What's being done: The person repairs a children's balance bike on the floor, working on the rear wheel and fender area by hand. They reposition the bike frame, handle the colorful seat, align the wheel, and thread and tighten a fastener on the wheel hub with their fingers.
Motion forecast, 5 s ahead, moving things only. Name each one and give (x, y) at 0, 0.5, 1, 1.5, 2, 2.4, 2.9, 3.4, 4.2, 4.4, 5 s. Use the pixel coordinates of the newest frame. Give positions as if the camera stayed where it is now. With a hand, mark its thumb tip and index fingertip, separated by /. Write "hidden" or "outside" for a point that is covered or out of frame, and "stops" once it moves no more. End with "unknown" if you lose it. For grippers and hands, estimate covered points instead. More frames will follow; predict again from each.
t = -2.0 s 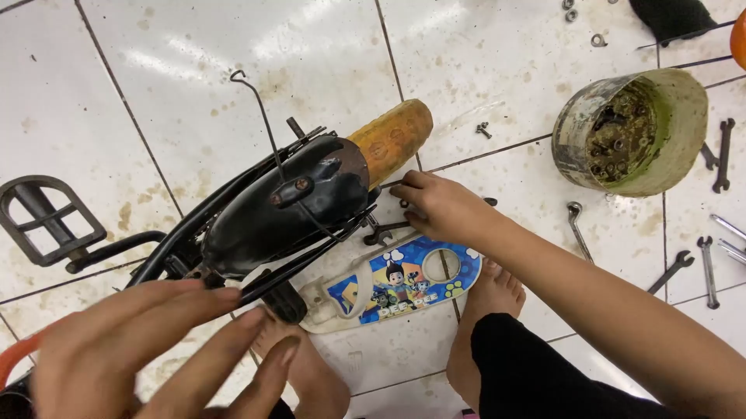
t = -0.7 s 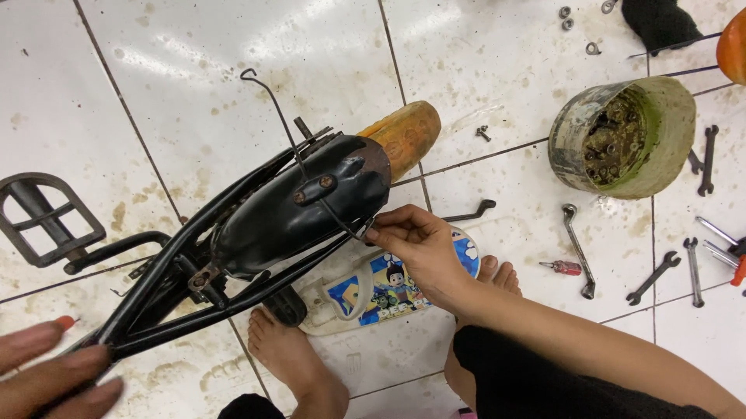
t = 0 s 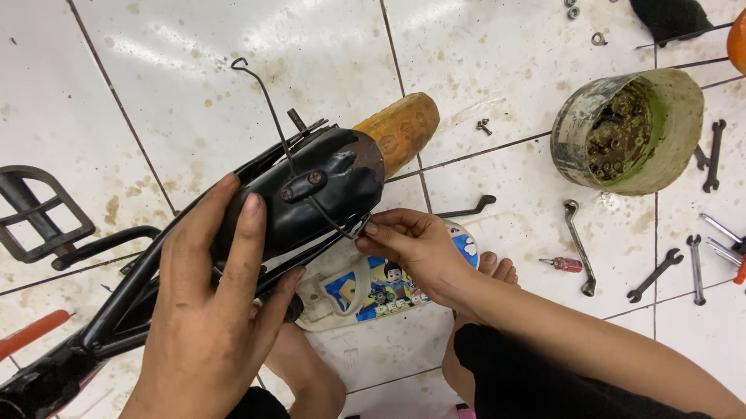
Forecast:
small metal axle nut: (364, 234) (365, 236) (365, 229) (363, 230) (371, 239) (377, 247) (385, 256) (372, 231) (362, 230) stops
left hand: (291, 279)/(262, 192) (290, 281)/(264, 195) (290, 279)/(265, 193) (292, 281)/(263, 195) (289, 280)/(254, 193) (273, 286)/(231, 191) (275, 282)/(232, 173) (283, 266)/(248, 174) (295, 272)/(250, 172) (279, 269)/(254, 169) (287, 263)/(239, 221)
right hand: (373, 231)/(366, 226) (370, 234)/(358, 241) (374, 219)/(353, 232) (371, 224)/(360, 234) (370, 260)/(365, 262) (420, 361)/(408, 352) (389, 272)/(391, 258) (374, 243)/(371, 234) (368, 226)/(359, 233) stops

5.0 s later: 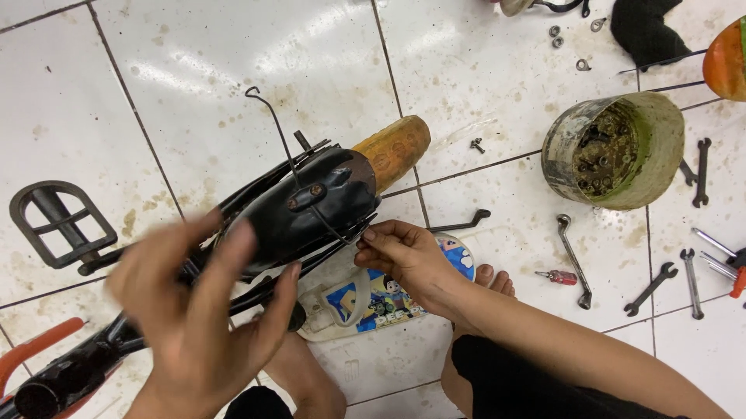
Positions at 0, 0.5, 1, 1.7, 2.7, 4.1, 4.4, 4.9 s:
black children's bike with orange tire: (259, 239) (235, 244) (231, 248) stops
left hand: (292, 265)/(249, 226) (305, 261)/(310, 221) (303, 247)/(306, 212) (307, 237)/(312, 228) (305, 248)/(309, 226) (310, 242)/(311, 241) stops
right hand: (370, 236)/(362, 238) (364, 244)/(371, 235) (360, 246)/(364, 243) (356, 240)/(365, 233) (372, 231)/(352, 251) (356, 244)/(354, 235) (355, 236)/(349, 240) (358, 236)/(360, 234)

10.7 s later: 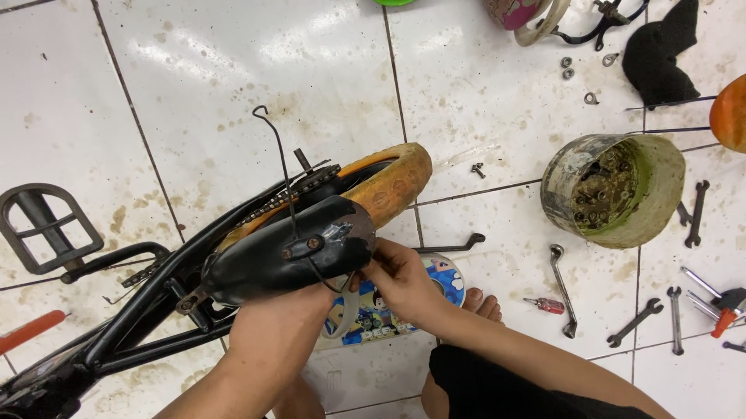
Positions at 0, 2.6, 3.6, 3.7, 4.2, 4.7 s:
black children's bike with orange tire: hidden (199, 295) (174, 311) (176, 312) (226, 271) (216, 284)
right hand: (361, 255)/(350, 263) (359, 271)/(357, 269) (357, 264)/(345, 273) (361, 260)/(347, 266) (356, 264)/(348, 268) (359, 270)/(356, 267)

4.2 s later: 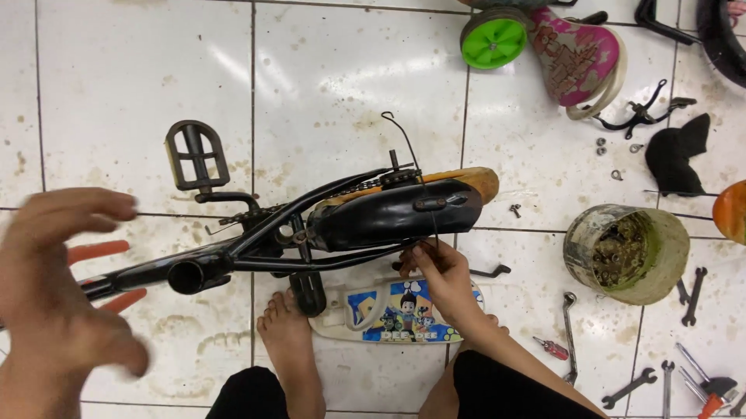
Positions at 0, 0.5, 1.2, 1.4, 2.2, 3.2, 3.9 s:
black children's bike with orange tire: (309, 233) (309, 234) (299, 188) (291, 175) (285, 156) (287, 155) (314, 172)
left hand: (301, 311)/(292, 298) (229, 284)/(220, 275) (229, 266)/(221, 271) (223, 259)/(224, 254) (227, 251)/(221, 253) (233, 253)/(230, 255) (255, 262)/(250, 258)
right hand: (417, 251)/(407, 255) (421, 254)/(416, 254) (431, 193)/(431, 191) (428, 169)/(425, 173) (355, 284)/(360, 268) (329, 323)/(327, 323) (320, 341)/(316, 322)

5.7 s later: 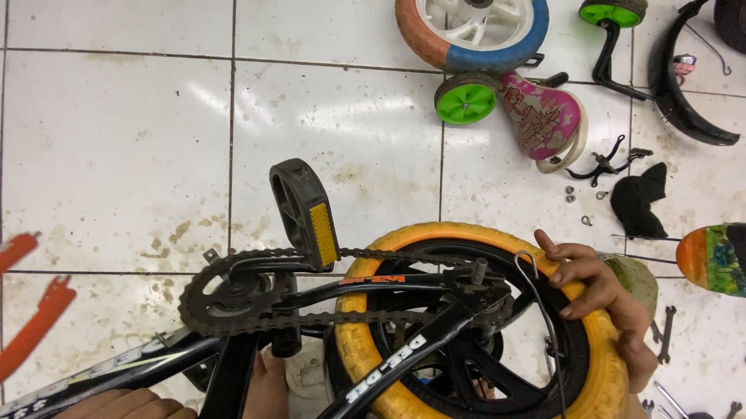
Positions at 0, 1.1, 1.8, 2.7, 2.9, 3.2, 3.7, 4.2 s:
black children's bike with orange tire: (338, 320) (306, 309) (310, 309) (294, 291) (294, 292) (302, 302) (300, 308) (301, 309)
right hand: (620, 329)/(569, 324) (448, 355)/(433, 261) (480, 334)/(450, 239) (493, 260)/(488, 217) (499, 268)/(497, 221) (509, 250)/(480, 204) (494, 266)/(483, 227) (483, 265)/(464, 233)

